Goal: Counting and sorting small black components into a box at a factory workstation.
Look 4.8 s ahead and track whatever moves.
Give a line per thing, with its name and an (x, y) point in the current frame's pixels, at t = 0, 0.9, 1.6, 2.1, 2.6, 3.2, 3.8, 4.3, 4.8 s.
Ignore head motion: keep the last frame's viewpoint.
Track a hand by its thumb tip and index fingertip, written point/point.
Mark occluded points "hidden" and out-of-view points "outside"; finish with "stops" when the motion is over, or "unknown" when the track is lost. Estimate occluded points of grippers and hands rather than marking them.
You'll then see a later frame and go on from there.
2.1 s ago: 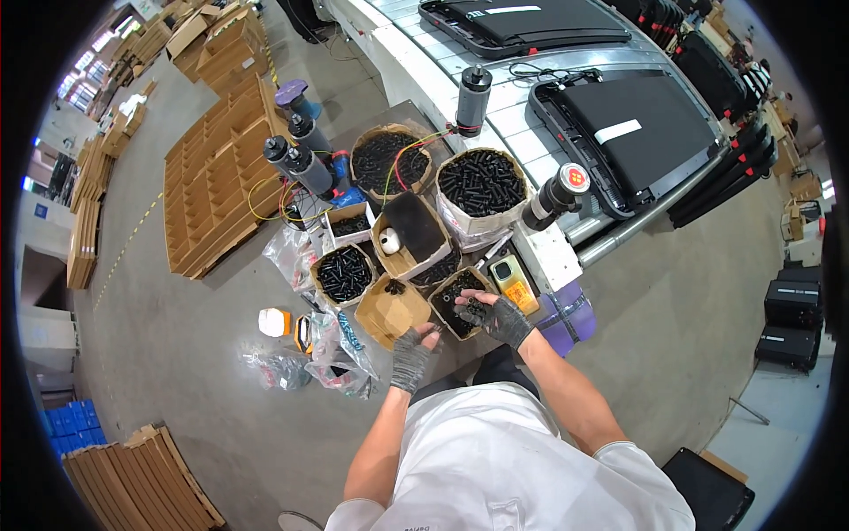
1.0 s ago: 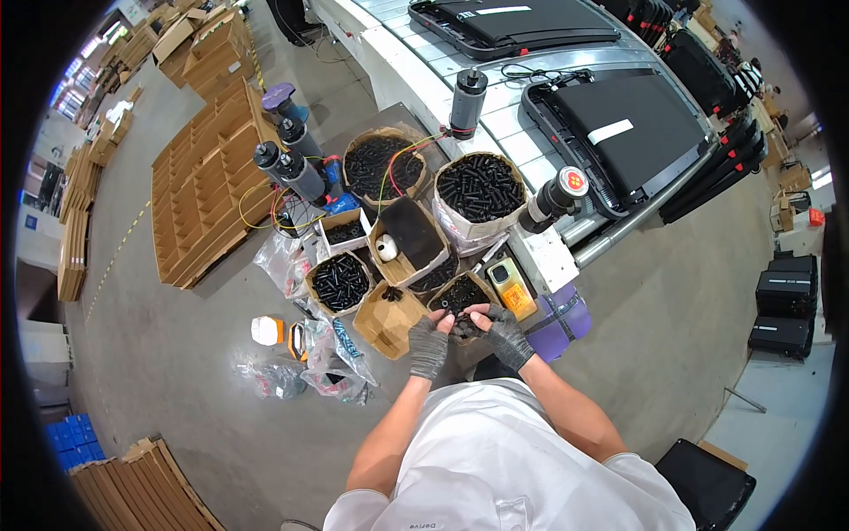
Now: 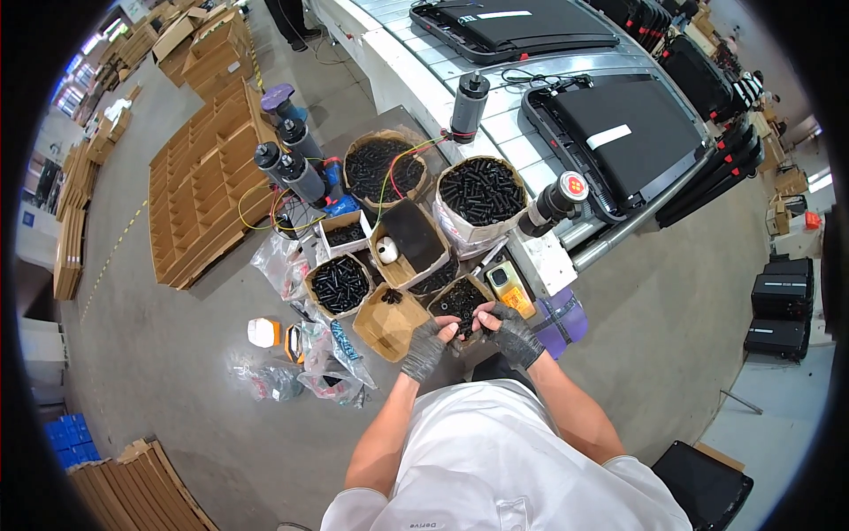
bunch of black bolts: (458, 335) (452, 340) (428, 375) (437, 366) (450, 349) (456, 341) (451, 341) (453, 335) (457, 334)
left hand: (455, 326)/(459, 321) (448, 331)/(452, 325) (419, 370)/(424, 363) (431, 363)/(435, 357) (443, 343)/(448, 338) (450, 335)/(456, 330) (440, 332)/(445, 325) (446, 331)/(451, 323) (449, 332)/(453, 325)
right hand: (483, 312)/(475, 312) (480, 312)/(474, 314) (457, 325)/(450, 312) (463, 309)/(460, 307) (474, 312)/(469, 315) (466, 325)/(464, 323) (488, 322)/(471, 309) (477, 324)/(471, 322) (471, 331)/(469, 326)

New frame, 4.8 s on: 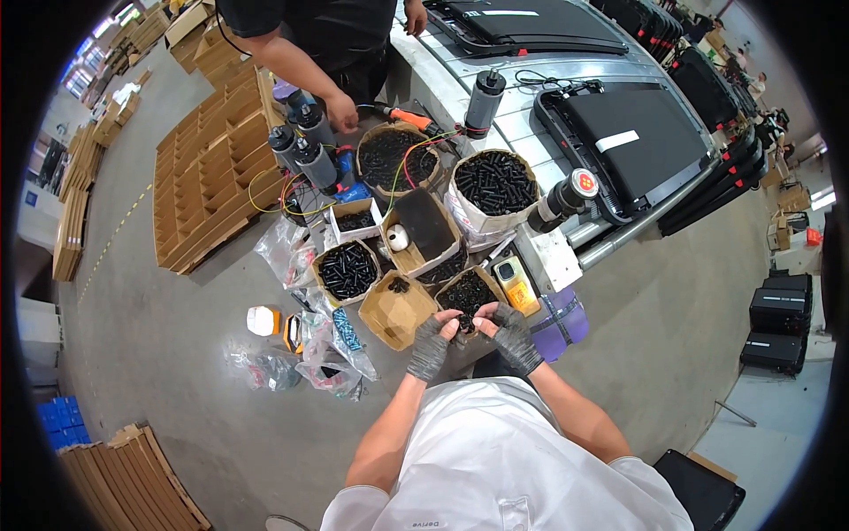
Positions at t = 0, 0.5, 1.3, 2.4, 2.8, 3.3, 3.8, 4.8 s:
bunch of black bolts: (464, 324) (466, 323) (468, 323) (453, 327) (421, 315) hidden hidden hidden
left hand: (456, 322)/(460, 316) (458, 322)/(461, 316) (460, 321)/(463, 314) (456, 332)/(454, 320) (420, 322)/(419, 313) (408, 298)/(394, 293) (364, 355)/(358, 344) (341, 276)/(339, 270)
right hand: (479, 321)/(477, 316) (479, 318)/(474, 315) (480, 318)/(477, 316) (464, 325)/(462, 320) (426, 315)/(428, 307) (475, 321)/(469, 313) (473, 306)/(471, 295) (475, 305)/(472, 295)

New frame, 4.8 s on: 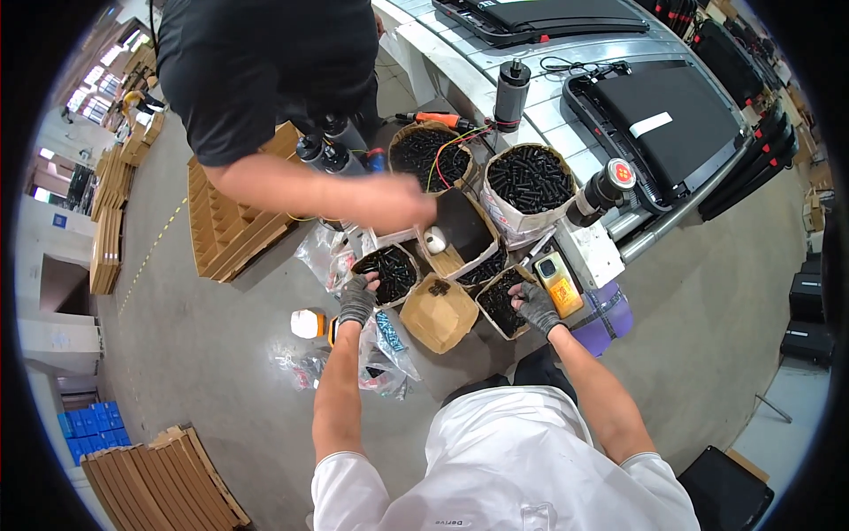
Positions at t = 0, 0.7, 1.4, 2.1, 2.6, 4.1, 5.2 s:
bunch of black bolts: hidden (466, 335) (485, 337) (479, 340) (498, 334) (500, 337) (506, 341)
left hand: (378, 281)/(377, 275) (468, 322)/(471, 312) (489, 326)/(490, 323) (483, 346)/(481, 323) (494, 333)/(491, 322) (493, 328)/(493, 324) (496, 332)/(501, 333)
right hand: (515, 304)/(512, 293) (495, 314)/(486, 321) (524, 317)/(510, 313) (519, 322)/(513, 321) (513, 331)/(508, 329) (524, 322)/(518, 321) (531, 326)/(520, 321)

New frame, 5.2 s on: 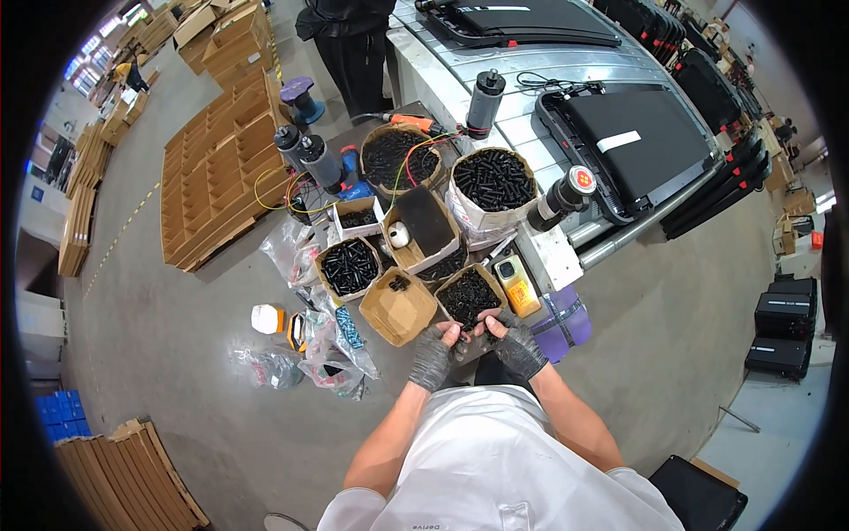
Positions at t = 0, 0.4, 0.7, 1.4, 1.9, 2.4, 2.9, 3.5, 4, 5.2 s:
bunch of black bolts: (464, 336) (469, 335) (470, 333) (446, 347) (437, 365) (438, 369) (438, 372) (447, 352) (461, 331) (462, 327)
left hand: (455, 326)/(460, 328) (462, 327)/(468, 330) (465, 328)/(471, 330) (440, 330)/(448, 329) (430, 352)/(438, 351) unknown
right hand: (490, 321)/(479, 316) (485, 321)/(478, 323) (480, 322)/(481, 322) (496, 299)/(478, 300) (483, 297)/(470, 283) (450, 308)/(441, 297) (469, 300)/(463, 298) (478, 304)/(475, 300) (477, 324)/(470, 323) (482, 326)/(478, 318)

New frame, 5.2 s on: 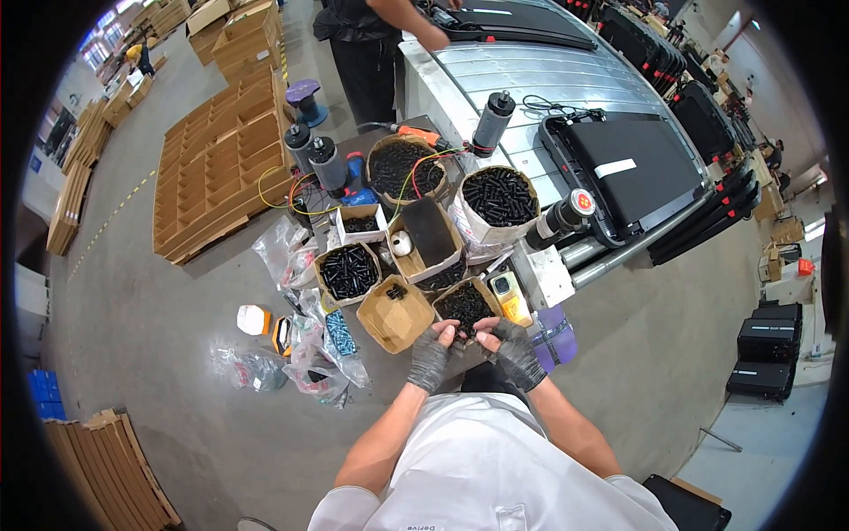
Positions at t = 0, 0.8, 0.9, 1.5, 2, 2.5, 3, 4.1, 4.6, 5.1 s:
bunch of black bolts: (460, 337) (461, 336) (462, 335) (458, 340) (425, 327) (400, 297) hidden hidden hidden hidden
left hand: (453, 327)/(460, 324) (453, 332)/(456, 329) (454, 333)/(458, 330) (462, 346)/(459, 326) (424, 333)/(420, 323) (412, 298)/(400, 296) (394, 308)/(386, 298) (356, 286)/(349, 281) (358, 279)/(350, 275) (399, 344)/(396, 332)
right hand: (482, 336)/(477, 329) (466, 342)/(471, 326) (467, 340)/(471, 326) (469, 339)/(467, 332) (438, 334)/(436, 320) (469, 355)/(467, 346) (476, 354)/(475, 346) (481, 351)/(481, 346) (485, 353)/(484, 349) (472, 327)/(470, 310)

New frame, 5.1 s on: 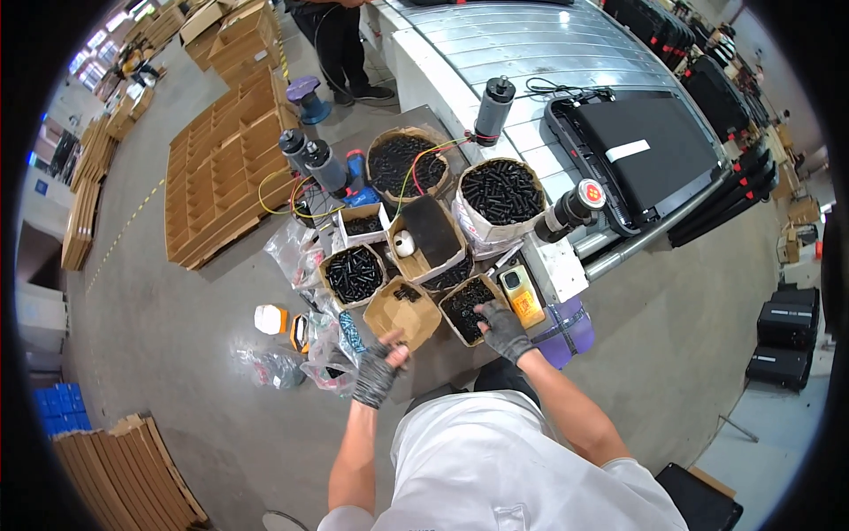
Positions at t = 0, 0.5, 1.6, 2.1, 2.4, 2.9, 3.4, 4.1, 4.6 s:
bunch of black bolts: (399, 356) (443, 397) (451, 349) (453, 343) (457, 342) (474, 337) (475, 335) (472, 333) (457, 335)
left hand: (404, 348)/(402, 334) (437, 387)/(439, 382) (451, 339)/(450, 332) (450, 335)/(451, 328) (452, 335)/(452, 328) (471, 334)/(471, 327) unknown
right hand: (481, 324)/(478, 308) (466, 309)/(460, 299) (495, 317)/(480, 310) (492, 318)/(480, 313) (493, 321)/(481, 315) (495, 322)/(489, 314) (490, 322)/(478, 317) (483, 321)/(476, 314) (498, 322)/(482, 317)

